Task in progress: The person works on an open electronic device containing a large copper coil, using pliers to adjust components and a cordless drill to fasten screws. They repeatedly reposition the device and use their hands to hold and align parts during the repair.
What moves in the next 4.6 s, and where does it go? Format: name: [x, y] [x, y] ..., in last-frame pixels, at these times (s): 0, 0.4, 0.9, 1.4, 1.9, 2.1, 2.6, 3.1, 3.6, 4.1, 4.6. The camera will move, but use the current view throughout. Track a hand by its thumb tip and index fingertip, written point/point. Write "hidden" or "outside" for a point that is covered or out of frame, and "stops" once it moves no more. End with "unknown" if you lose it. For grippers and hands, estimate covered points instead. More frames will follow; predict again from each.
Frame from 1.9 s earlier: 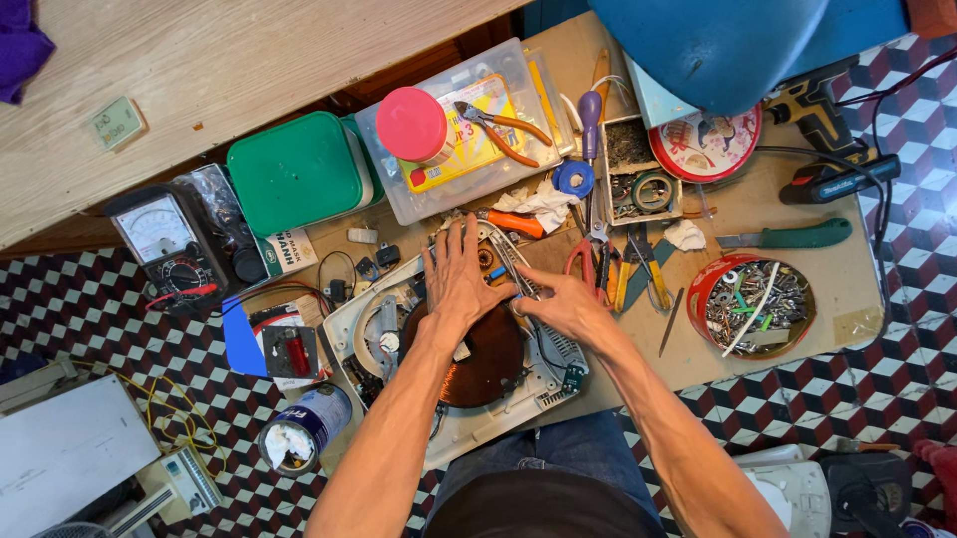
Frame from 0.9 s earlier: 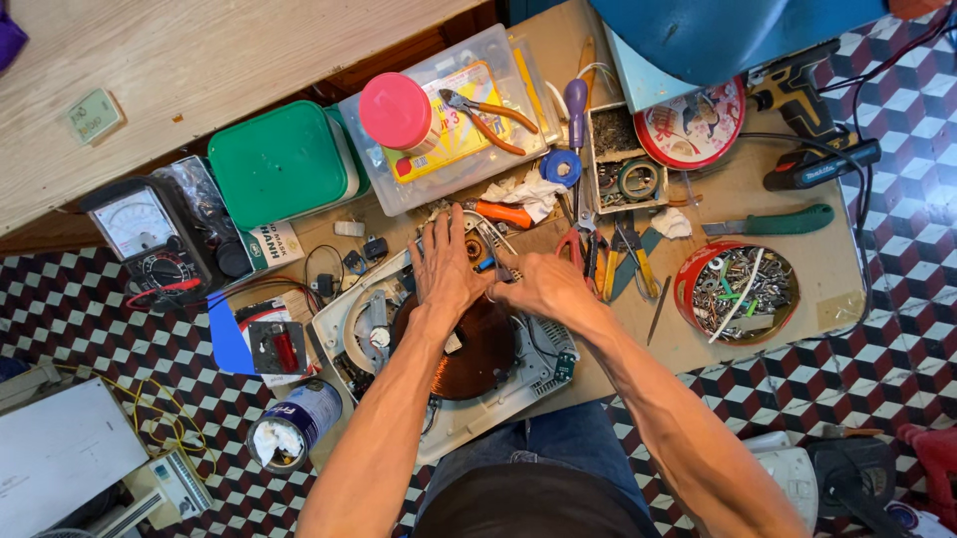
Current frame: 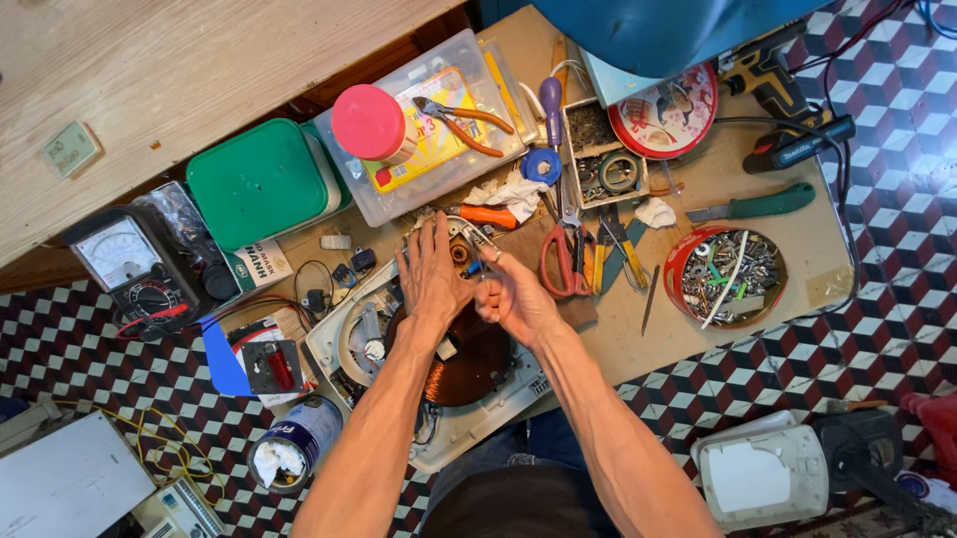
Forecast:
steel forceps: [481, 251] [508, 294] [520, 316] [517, 316] [515, 317] [503, 320] [507, 341] [516, 332] [536, 325] [556, 318] [563, 310]
left hand: [489, 281]/[439, 213] [498, 294]/[442, 207] [496, 289]/[444, 206] [495, 288]/[445, 207] [495, 287]/[445, 206] [496, 288]/[444, 206] [495, 287]/[443, 204] [495, 278]/[448, 200] [495, 399]/[477, 367] [600, 397]/[584, 371] [621, 372]/[587, 351]
right hand: [485, 256]/[474, 267] [519, 318]/[515, 270] [535, 343]/[529, 292] [593, 306]/[560, 287] [506, 330]/[523, 311] [500, 332]/[502, 339] [502, 363]/[517, 323] [511, 358]/[522, 325] [570, 289]/[576, 284] [539, 306]/[569, 323] [554, 284]/[563, 298]

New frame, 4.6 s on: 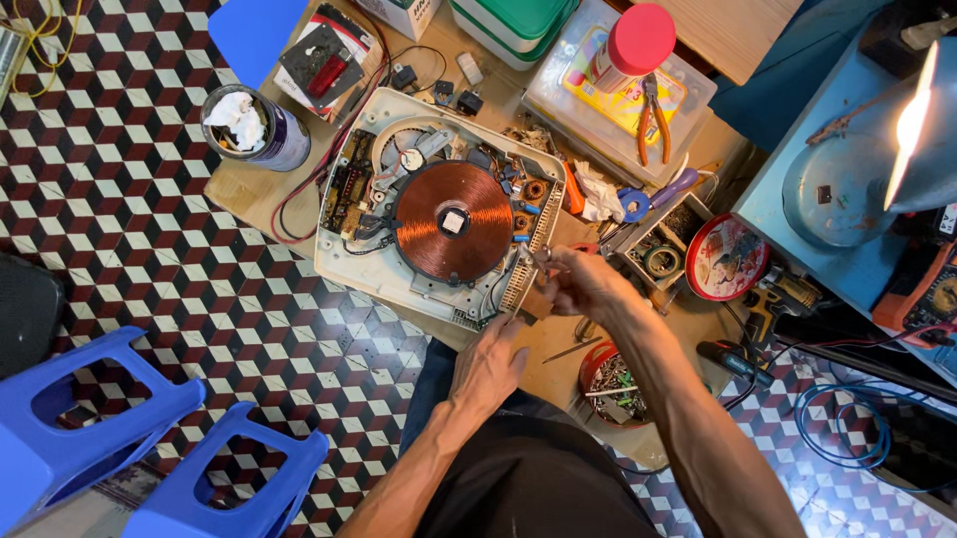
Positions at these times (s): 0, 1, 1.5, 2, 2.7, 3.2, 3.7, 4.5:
steel forceps: [535, 275] [569, 255] [564, 268] [561, 282] [549, 289] [535, 335] [519, 338] [568, 347]
left hand: [524, 352]/[515, 319] [545, 363]/[534, 307] [558, 365]/[540, 303] [554, 363]/[539, 306] [558, 367]/[548, 315] [544, 398]/[534, 362] [528, 401]/[516, 368] [535, 333]/[546, 321]
right hand: [551, 253]/[544, 268] [592, 250]/[566, 238] [577, 264]/[568, 274] [561, 311]/[559, 267] [564, 277]/[559, 277] [528, 350]/[545, 316] [513, 353]/[523, 305] [610, 352]/[564, 325]

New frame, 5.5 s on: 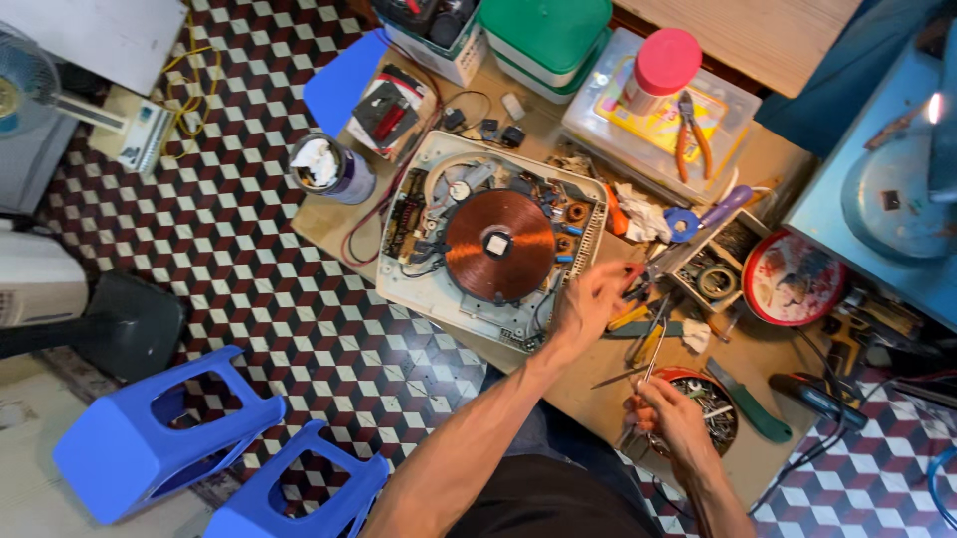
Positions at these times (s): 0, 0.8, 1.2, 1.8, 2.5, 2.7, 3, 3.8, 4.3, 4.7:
steel forceps: [650, 374] [633, 344] [626, 359] [598, 364] stops
crumpled white tissue: [643, 214] [643, 214] [643, 214] [643, 214] [643, 214] [643, 214] [643, 214] [642, 204] [460, 214] [491, 213]
small white tissue scrap: hidden hidden hidden hidden hidden hidden hidden [647, 212] [526, 246] [518, 249]
left hand: [617, 283]/[618, 266] [461, 281]/[461, 259] [448, 278]/[458, 254] [444, 264]/[482, 243] [452, 264]/[452, 252] [446, 227]/[453, 222] [474, 220]/[466, 225] [481, 210]/[478, 214] [458, 222]/[459, 227] [468, 210]/[495, 197]
right hand: [639, 380]/[627, 383] [578, 374]/[605, 369] [579, 373]/[599, 378] [561, 373]/[579, 383] [553, 369]/[565, 381] [543, 369]/[553, 379] [523, 358]/[536, 365] [640, 217]/[646, 225] [450, 267]/[470, 250] [505, 270]/[525, 256]

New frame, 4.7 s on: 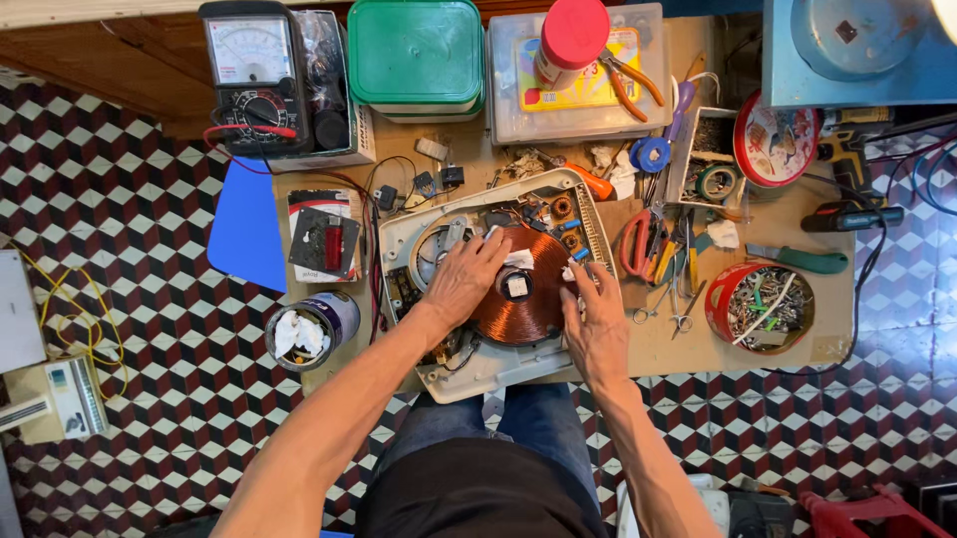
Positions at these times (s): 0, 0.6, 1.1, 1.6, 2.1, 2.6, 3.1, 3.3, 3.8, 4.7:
crumpled white tissue: [510, 254] [531, 244] [448, 332] [545, 328] [556, 407] [465, 334] [405, 341] [402, 343] [380, 353] hidden
small white tissue scrap: [570, 273] [573, 280] [631, 174] [624, 186] stops
left hand: [485, 265]/[502, 237] [513, 256]/[517, 248] [445, 326]/[451, 315] [539, 342]/[536, 328] [423, 304]/[424, 293] [442, 336]/[453, 325] [402, 336]/[413, 328] [392, 328]/[412, 332] [397, 345]/[391, 338] [385, 303]/[395, 306]
right hand: [570, 298]/[578, 273] [615, 240]/[617, 235] [642, 202]/[641, 170] [559, 328]/[537, 330] [567, 398]/[560, 392] [470, 340]/[474, 330] [495, 390]/[488, 382] [550, 423]/[538, 432] [501, 419]/[511, 389] [638, 300]/[637, 298]

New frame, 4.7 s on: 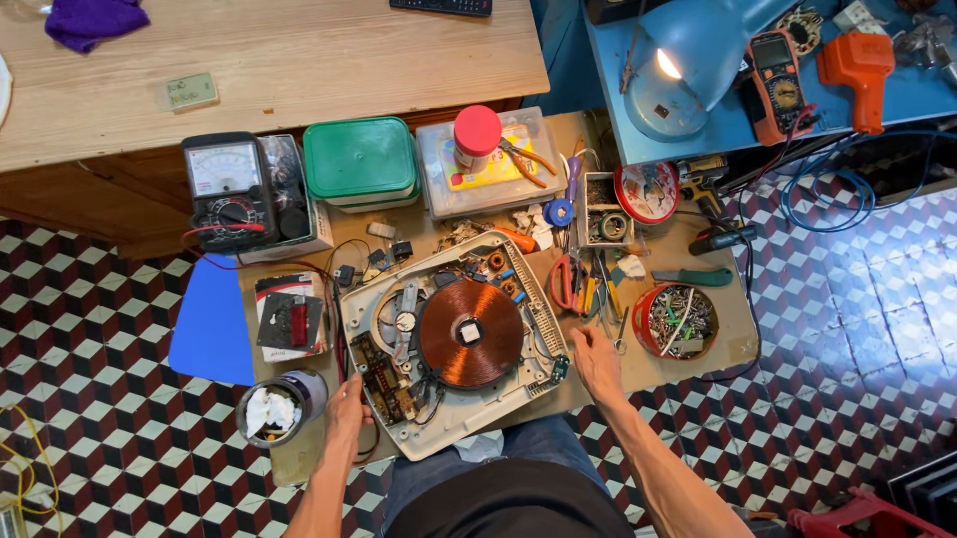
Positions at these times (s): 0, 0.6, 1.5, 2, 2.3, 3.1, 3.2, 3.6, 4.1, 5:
open induction cooker with copper coil: [453, 341] [453, 341] [468, 342] [491, 366] [598, 358] [465, 372] [463, 370] [479, 361] [479, 350] [480, 334]
crumpled white tissue: hidden hidden hidden hidden hidden [519, 483] [513, 483] [505, 475] [500, 465] [528, 386]
red-handled scissors: [568, 273] [579, 291] [590, 298] stops
left hand: [355, 376]/[365, 380] [346, 394]/[347, 403] [434, 257]/[419, 265] [438, 279]/[425, 303] [487, 337]/[486, 355] [499, 461]/[517, 455] [500, 460]/[504, 451] [501, 455]/[500, 450] [497, 444]/[497, 445] [523, 374]/[521, 365]
right hand: [575, 332]/[576, 332] [582, 318]/[601, 303] [507, 428]/[503, 427] [562, 411]/[545, 415] [703, 371]/[673, 372] [407, 290]/[425, 290] [413, 295]/[420, 285] [451, 282]/[453, 281] [447, 273]/[446, 269] [769, 240]/[760, 236]

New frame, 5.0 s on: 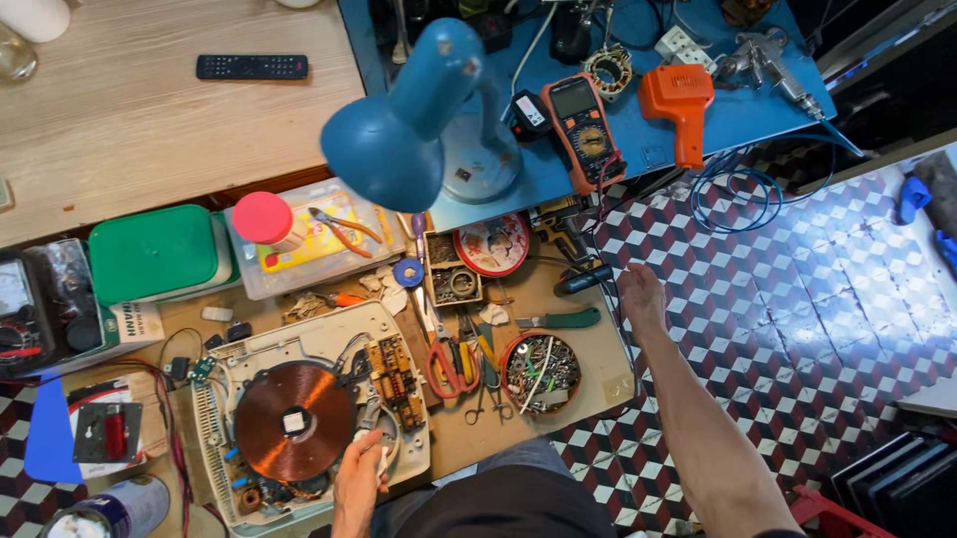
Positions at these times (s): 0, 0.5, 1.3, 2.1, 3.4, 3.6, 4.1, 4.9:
crumpled white tissue: [383, 457] [435, 471] [453, 511] [444, 498] hidden hidden hidden hidden
yellow and black cordless drill: [567, 244] [567, 244] [578, 250] [573, 267] [525, 460] [490, 516] [405, 463] [401, 455]
left hand: [374, 447]/[380, 433] [427, 454]/[424, 450] [442, 492]/[439, 486] [435, 477]/[427, 466] [328, 480]/[335, 478] [301, 441]/[311, 442] [338, 436]/[311, 402] [347, 441]/[322, 385]
right hand: [627, 273]/[624, 266] [591, 296]/[592, 300] [570, 259]/[582, 263] [566, 266]/[561, 273] [498, 455]/[499, 440] [474, 498]/[480, 463] [368, 465]/[383, 453] [368, 459]/[381, 448]

